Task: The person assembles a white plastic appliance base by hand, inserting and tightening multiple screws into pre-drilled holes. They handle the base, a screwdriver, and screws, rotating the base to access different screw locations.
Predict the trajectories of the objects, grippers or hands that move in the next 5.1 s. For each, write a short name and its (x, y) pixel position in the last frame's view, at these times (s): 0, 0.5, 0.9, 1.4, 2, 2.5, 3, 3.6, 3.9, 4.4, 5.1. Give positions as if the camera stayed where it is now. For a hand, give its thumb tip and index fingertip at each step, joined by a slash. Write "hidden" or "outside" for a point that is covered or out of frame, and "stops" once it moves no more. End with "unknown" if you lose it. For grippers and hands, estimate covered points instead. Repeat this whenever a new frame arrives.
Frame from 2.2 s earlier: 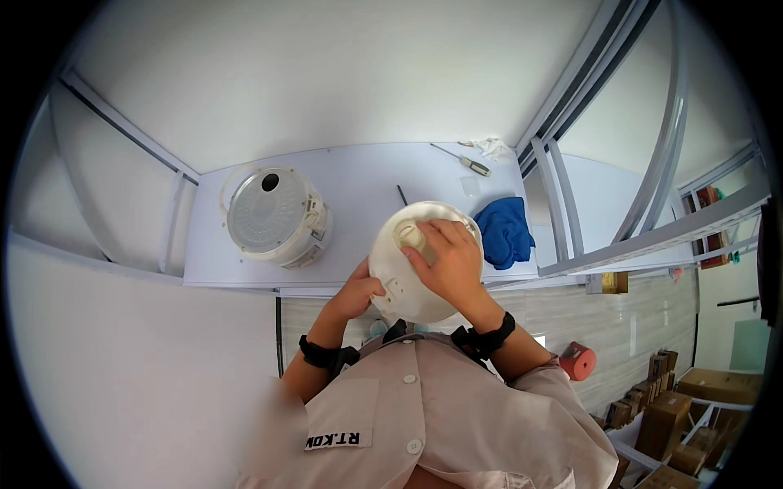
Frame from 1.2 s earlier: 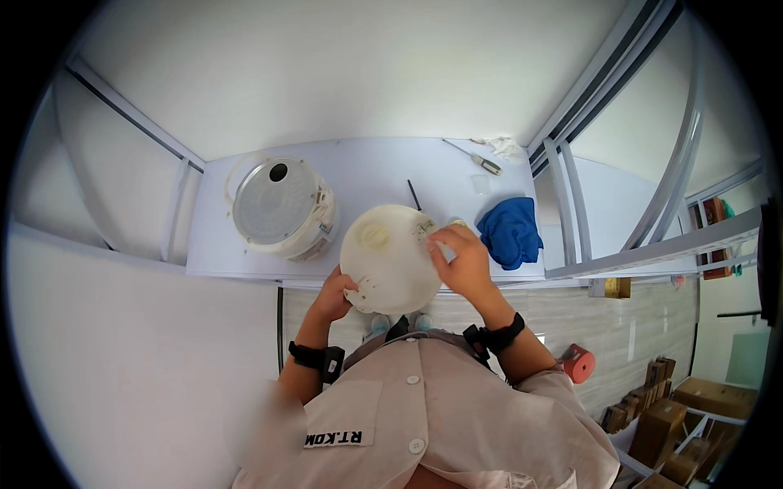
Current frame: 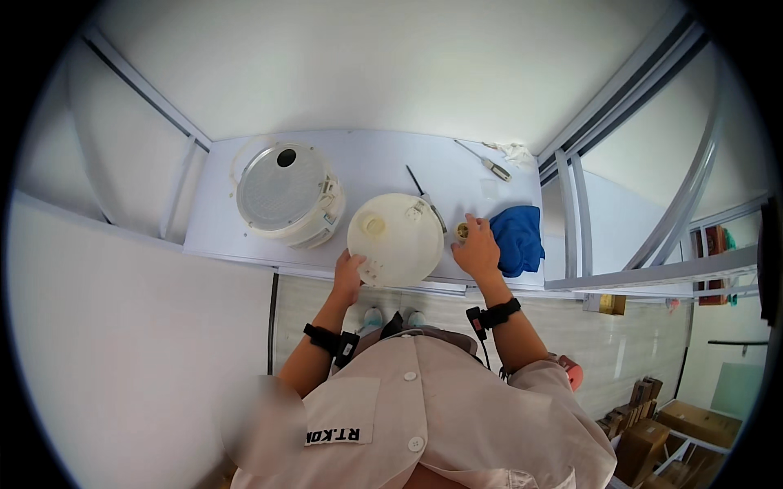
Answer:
round white plastic appliance base: (395, 240) (411, 233) stops
small cream plastic cap: (464, 230) (470, 225) (468, 219) (421, 227) (415, 236) (417, 238) (417, 239) (419, 232) (439, 238) (431, 237) (423, 240)
bunch of small metal screws: (464, 230) (469, 225) (466, 219) hidden hidden hidden hidden (403, 244) (390, 249) (383, 259) hidden
left hand: (363, 257)/(365, 246) (387, 256)/(376, 249) (386, 248)/(363, 229) (406, 206)/(428, 210) (400, 215)/(420, 216) (395, 221)/(417, 221) (402, 222)/(422, 223) (395, 223)/(415, 226) (388, 232)/(399, 233) (387, 250)/(393, 239) (388, 239)/(396, 249)
right hand: (456, 244)/(468, 217) (463, 233)/(474, 216) (458, 228)/(472, 207) (422, 242)/(416, 211) (421, 249)/(411, 226) (421, 250)/(416, 223) (425, 252)/(412, 227) (419, 245)/(421, 213) (438, 247)/(438, 226) (430, 246)/(432, 222) (435, 232)/(452, 215)

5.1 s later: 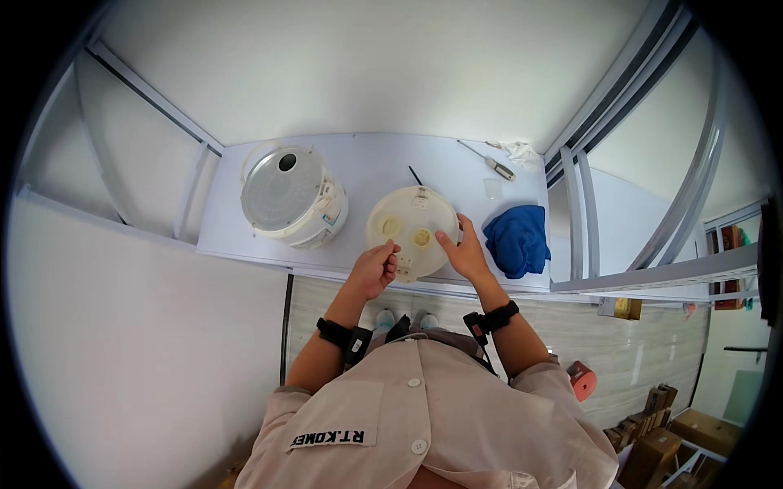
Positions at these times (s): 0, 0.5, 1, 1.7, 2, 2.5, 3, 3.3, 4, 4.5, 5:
large grey-handled screwdriver: (417, 178) (451, 205) (476, 200) (463, 229) (458, 233) (455, 233) (456, 234) (454, 235) (442, 238) (452, 238) (441, 236)
left hand: (390, 240)/(398, 250) (390, 244)/(398, 244) (398, 241)/(405, 240) (389, 234)/(394, 235) (389, 238)/(393, 238) (387, 236)/(393, 237) (389, 235)/(395, 237) (391, 234)/(396, 237) (382, 230)/(388, 233) (390, 234)/(396, 240) (378, 231)/(385, 239)
right hand: (437, 232)/(456, 216) (456, 223)/(465, 215) (492, 216)/(497, 206) (516, 220)/(512, 208) (508, 224)/(504, 212) (504, 226)/(499, 214) (505, 228)/(499, 216) (497, 227)/(495, 217) (462, 248)/(470, 229) (469, 242)/(483, 224) (459, 241)/(474, 223)

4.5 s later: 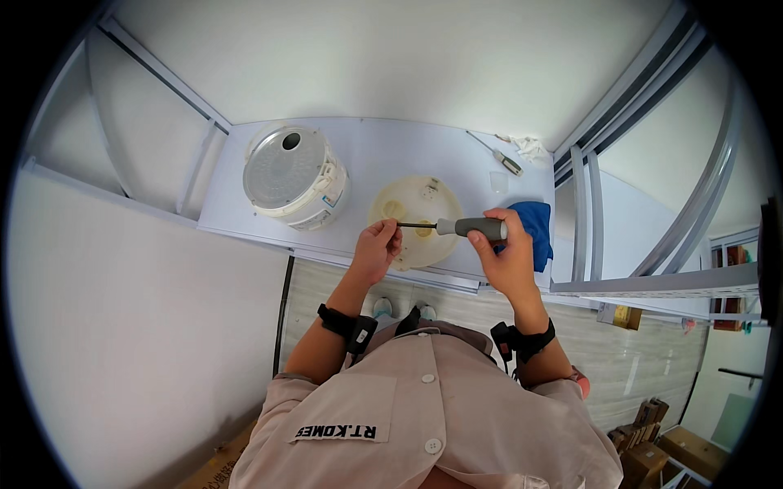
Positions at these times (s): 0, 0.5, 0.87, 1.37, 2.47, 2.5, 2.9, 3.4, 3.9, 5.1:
large grey-handled screwdriver: (451, 226) (441, 224) (442, 242) (436, 249) (426, 248) (426, 248) (429, 245) (440, 244) (436, 244) (431, 244)
left hand: (391, 220)/(397, 226) (379, 215)/(386, 224) (380, 243)/(377, 259) (404, 252)/(401, 259) (414, 258)/(412, 259) (414, 258)/(413, 258) (419, 255)/(417, 258) stops
right hand: (470, 233)/(485, 215) (459, 230)/(476, 214) (455, 247)/(469, 230) (447, 255)/(456, 239) (423, 257)/(438, 228) (424, 257)/(437, 228) (428, 248)/(447, 217) (453, 246)/(464, 218) (450, 256)/(459, 227) (439, 251)/(450, 229)

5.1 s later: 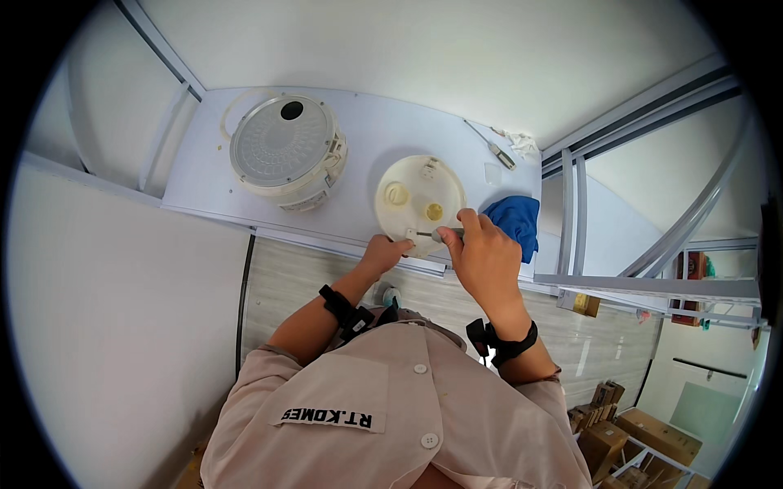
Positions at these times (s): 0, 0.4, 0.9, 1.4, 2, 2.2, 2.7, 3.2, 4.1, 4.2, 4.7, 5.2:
large grey-handled screwdriver: (442, 235) (442, 234) (443, 233) (474, 230) (496, 227) (496, 230) (495, 225) (494, 217) (480, 212) (478, 212) (475, 214) (467, 207)
left hand: (410, 243)/(408, 242) (411, 243)/(408, 244) (413, 242)/(409, 241) (391, 239)/(391, 257) (391, 197)/(404, 210) (394, 185)/(404, 211) (415, 184)/(415, 200) (417, 187)/(424, 192) (402, 180)/(408, 184) (402, 180)/(408, 184) (396, 181)/(401, 188) (386, 181)/(392, 186)
right hand: (448, 243)/(462, 221) (448, 236)/(461, 227) (439, 231)/(456, 229) (493, 221)/(504, 219) (546, 227)/(546, 225) (545, 230)/(543, 229) (539, 225)/(540, 225) (528, 219)/(532, 217) (508, 219)/(518, 216) (503, 220)/(513, 215) (508, 221)/(514, 217) (498, 224)/(504, 215)

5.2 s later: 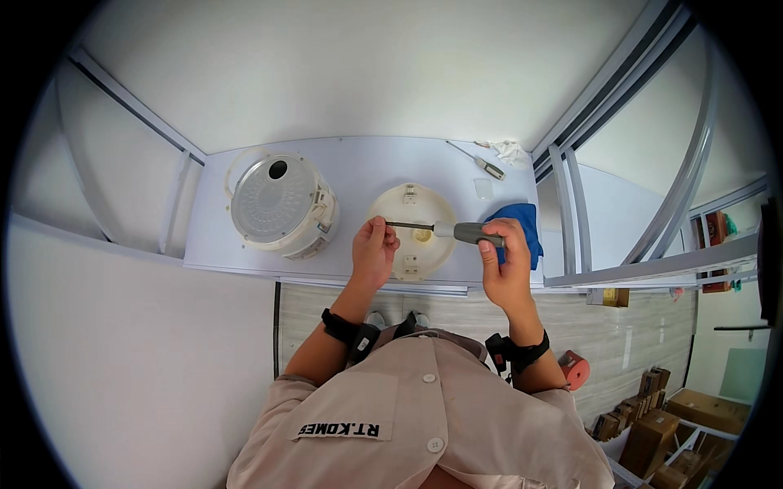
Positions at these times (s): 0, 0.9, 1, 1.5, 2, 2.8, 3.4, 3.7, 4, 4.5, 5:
large grey-handled screwdriver: (448, 230) (445, 237) (444, 236) (447, 236) (449, 239) (455, 240) (450, 241) (457, 244) (449, 250) (438, 256) (438, 258)
left hand: (377, 218)/(383, 221) (366, 214)/(375, 223) (365, 214)/(374, 222) (368, 214)/(377, 222) (371, 218)/(377, 225) (397, 223)/(397, 238) (387, 228)/(392, 242) (399, 244)/(388, 251) (389, 268)/(380, 285) (406, 262)/(405, 274) (409, 262)/(406, 266)
right hand: (481, 240)/(485, 230) (479, 255)/(473, 237) (477, 254)/(472, 236) (480, 254)/(475, 237) (481, 253)/(482, 237) (477, 245)/(488, 231) (476, 243)/(484, 234) (476, 246)/(486, 237) (463, 251)/(474, 241) (444, 259)/(457, 245) (441, 264)/(454, 248)

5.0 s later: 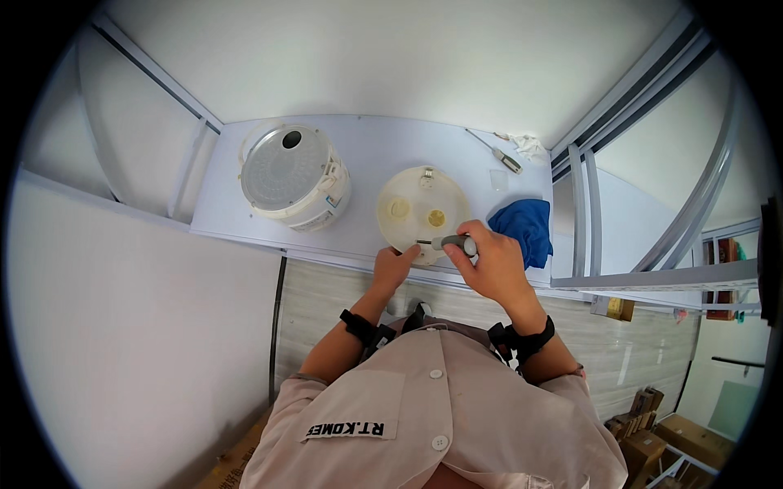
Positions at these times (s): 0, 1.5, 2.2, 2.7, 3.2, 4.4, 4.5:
large grey-handled screwdriver: (445, 242) (427, 239) (432, 238) (428, 240) (433, 237) (425, 239) (423, 239)
right hand: (448, 248)/(463, 233) (436, 247)/(435, 218) (431, 237)/(439, 210) (425, 250)/(436, 224) (436, 248)/(444, 225) (435, 249)/(435, 228) (430, 248)/(432, 233)

